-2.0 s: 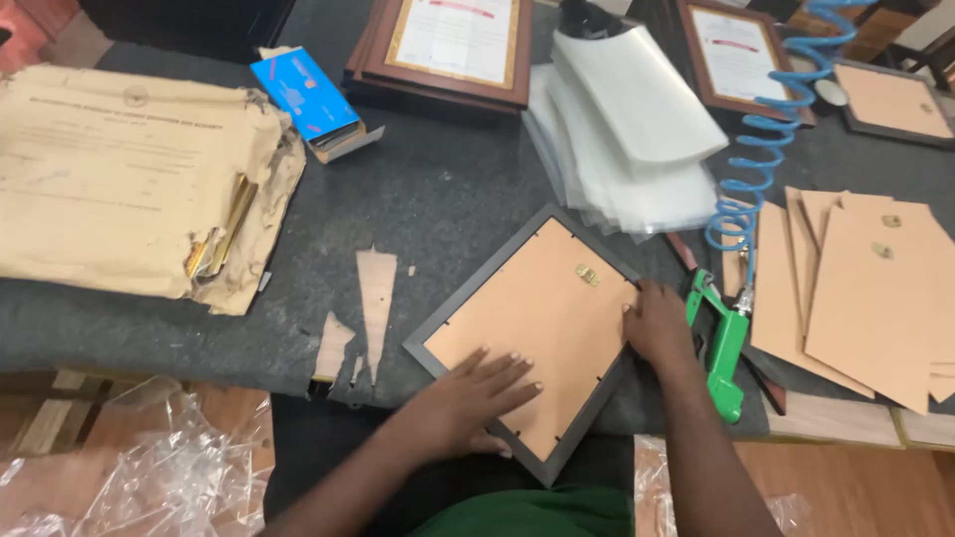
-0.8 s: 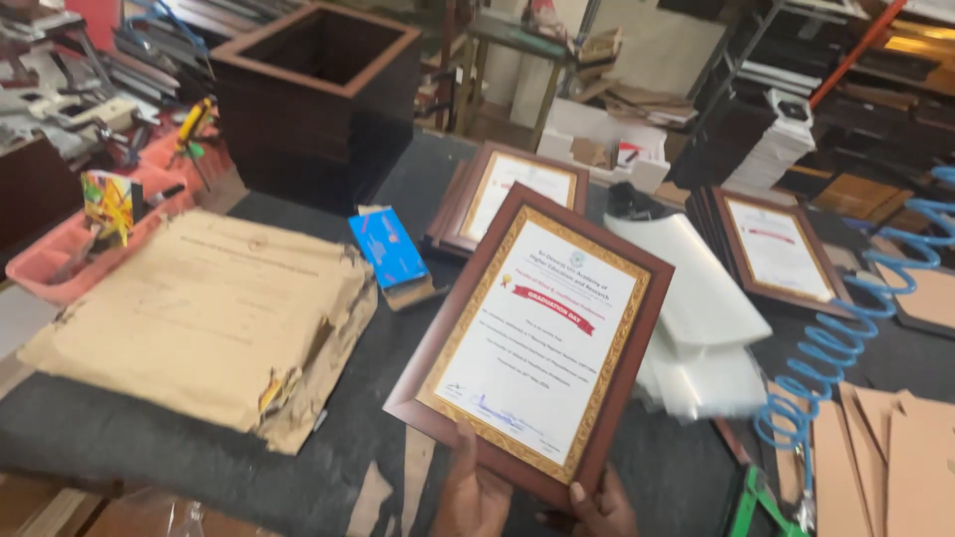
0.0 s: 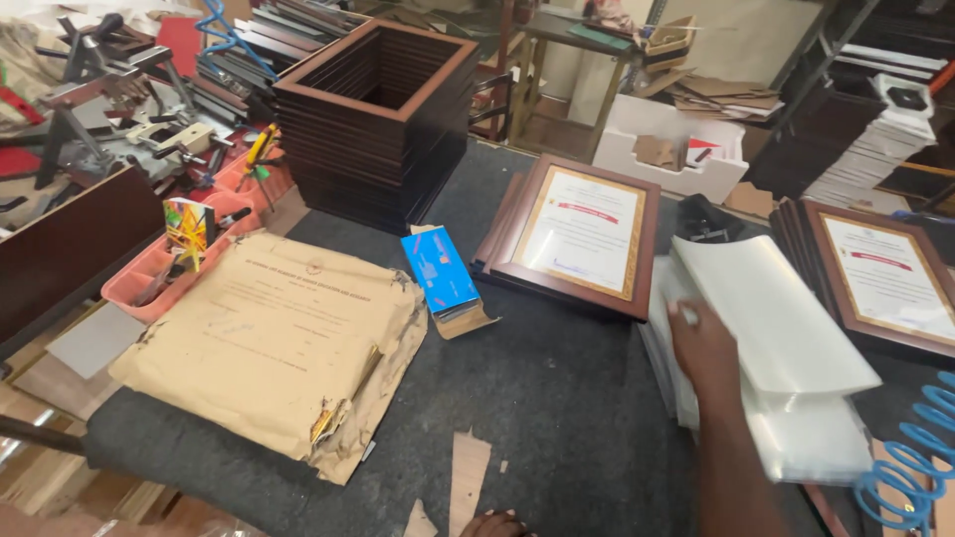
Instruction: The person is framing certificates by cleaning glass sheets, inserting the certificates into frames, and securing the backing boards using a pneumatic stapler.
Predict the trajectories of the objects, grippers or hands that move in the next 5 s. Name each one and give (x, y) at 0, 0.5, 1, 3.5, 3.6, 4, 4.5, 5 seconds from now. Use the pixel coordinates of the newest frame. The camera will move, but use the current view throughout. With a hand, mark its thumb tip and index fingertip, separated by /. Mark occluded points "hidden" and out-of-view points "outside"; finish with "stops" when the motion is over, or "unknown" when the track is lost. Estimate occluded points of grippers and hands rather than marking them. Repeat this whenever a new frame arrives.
empty picture frame with dark gray back: (378, 67) (378, 67) (403, 85) outside stops
clear plastic glazing sheet: hidden hidden hidden (799, 337) (806, 387) (707, 462) (644, 500) (636, 498)
right hand: (663, 310)/(673, 311) (603, 511)/(597, 509) (590, 505)/(589, 502) (833, 404)/(819, 391) (854, 417)/(846, 404) outside outside outside

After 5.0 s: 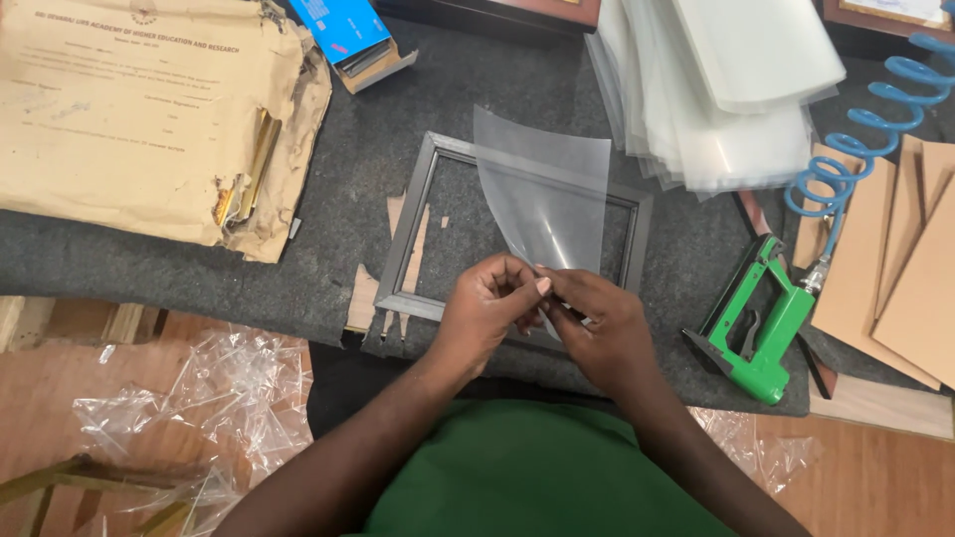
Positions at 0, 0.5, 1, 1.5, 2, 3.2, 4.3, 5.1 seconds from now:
clear plastic glazing sheet: (548, 209) (548, 206) (550, 210) (556, 212) (561, 216) (573, 213) (560, 207) (562, 206)
left hand: (541, 282)/(535, 290) (550, 280)/(542, 286) (543, 274)/(537, 279) (559, 267)/(538, 277) (545, 268)/(538, 262) (531, 281)/(527, 273) (513, 281)/(523, 271) (520, 283)/(521, 269)
right hand: (543, 303)/(535, 266) (549, 297)/(540, 270) (549, 291)/(542, 258) (555, 288)/(549, 266) (562, 288)/(560, 258) (545, 282)/(541, 273) (536, 291)/(533, 274) (532, 294)/(532, 285)

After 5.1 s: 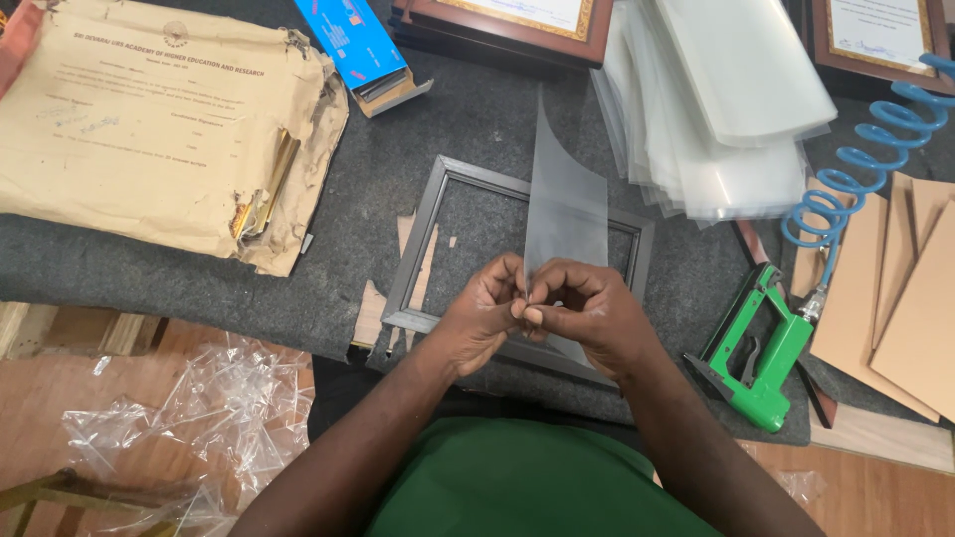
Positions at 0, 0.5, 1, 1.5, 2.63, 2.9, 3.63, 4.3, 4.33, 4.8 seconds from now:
clear plastic glazing sheet: (566, 228) (566, 230) (568, 230) (568, 230) (566, 225) (572, 227) (572, 230) (528, 263) stops
thin protective film: hidden hidden hidden hidden hidden hidden (566, 261) (598, 266) (608, 261) hidden
left hand: (523, 301)/(523, 288) (516, 297)/(524, 285) (523, 295)/(526, 286) (504, 283)/(527, 285) (528, 283)/(525, 272) (531, 274)/(530, 260) (520, 272)/(522, 271) (452, 230)/(456, 228) (441, 223)/(445, 222) (359, 203)/(367, 198)
right hand: (534, 312)/(535, 303) (536, 308)/(537, 302) (534, 296)/(536, 287) (540, 297)/(535, 283) (547, 286)/(538, 261) (547, 284)/(539, 256) (570, 269)/(563, 268) (658, 245)/(661, 243) (676, 246)/(681, 246) unknown

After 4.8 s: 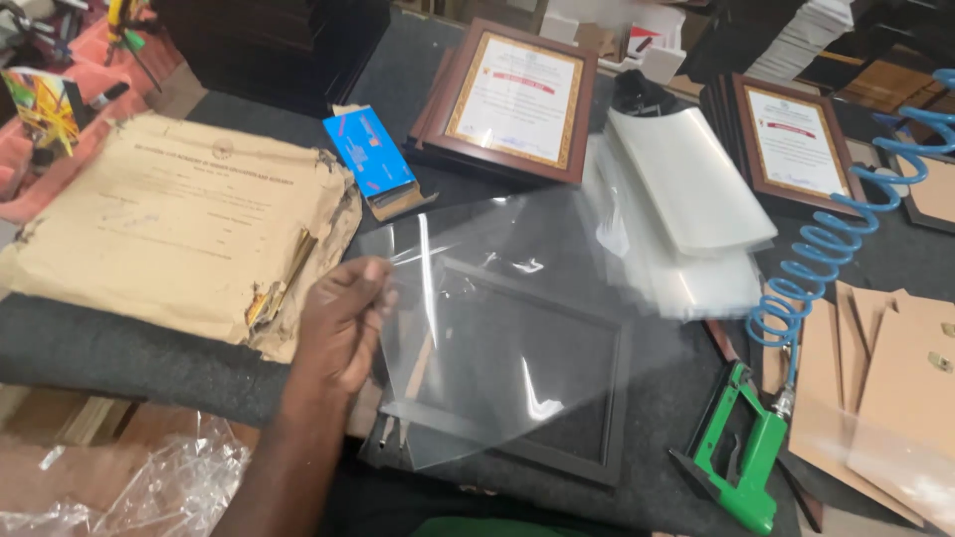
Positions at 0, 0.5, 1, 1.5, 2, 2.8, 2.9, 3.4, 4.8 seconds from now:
clear plastic glazing sheet: (515, 325) (503, 349) (498, 375) (580, 290) (683, 300) (528, 357) (520, 350) (517, 338) (511, 357)
thin protective film: hidden hidden hidden (498, 337) (372, 393) hidden hidden hidden hidden
left hand: (381, 273)/(387, 271) (454, 294)/(461, 286) (516, 335)/(524, 319) (447, 309)/(443, 295) (230, 400)/(217, 406) (383, 343)/(401, 309) (401, 339)/(411, 319) (403, 306)/(414, 310) (428, 318)/(423, 306)

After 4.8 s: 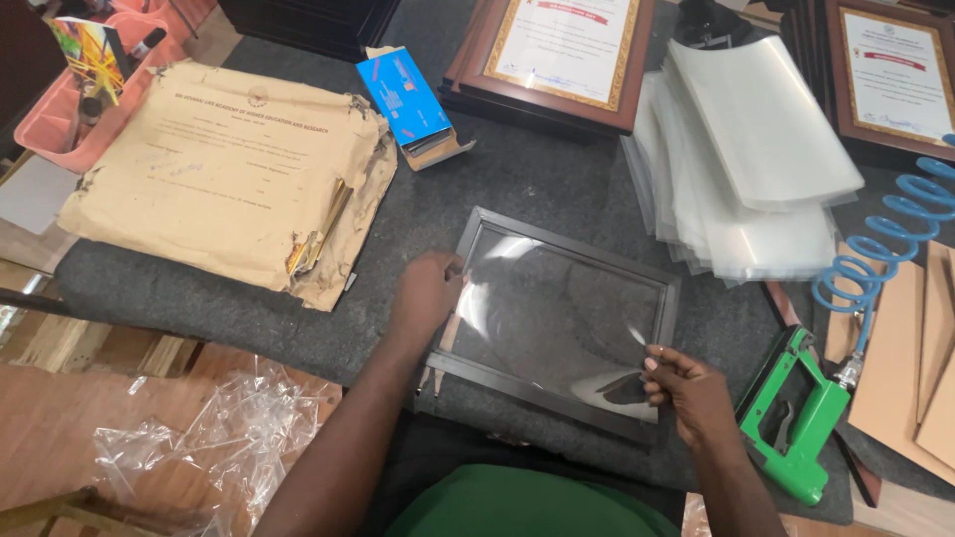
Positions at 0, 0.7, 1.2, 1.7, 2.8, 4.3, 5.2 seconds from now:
left hand: (464, 279)/(459, 266) (455, 319)/(463, 279) (454, 337)/(467, 288) (450, 339)/(464, 288) (454, 334)/(461, 289) stops
right hand: (650, 364)/(648, 350) (648, 365)/(650, 351) (646, 360)/(652, 348) (645, 360)/(661, 347) (637, 369)/(654, 342) (654, 297)/(686, 277) (650, 296)/(663, 287)

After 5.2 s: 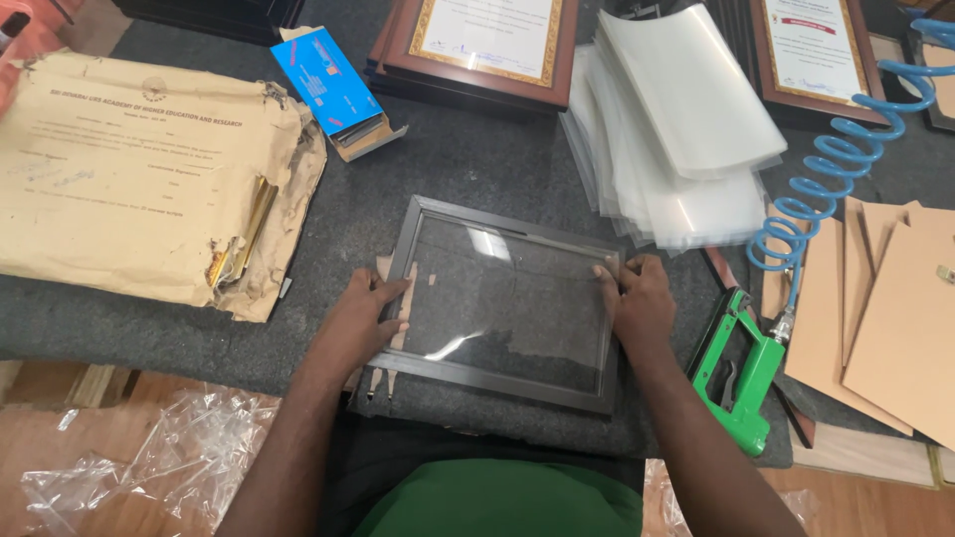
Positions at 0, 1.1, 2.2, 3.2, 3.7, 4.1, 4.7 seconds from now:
right hand: (597, 272)/(610, 262) (577, 275)/(577, 252) (643, 269)/(651, 271) (599, 316)/(619, 291) (614, 288)/(610, 278) (587, 273)/(576, 259) (576, 264)/(570, 252)

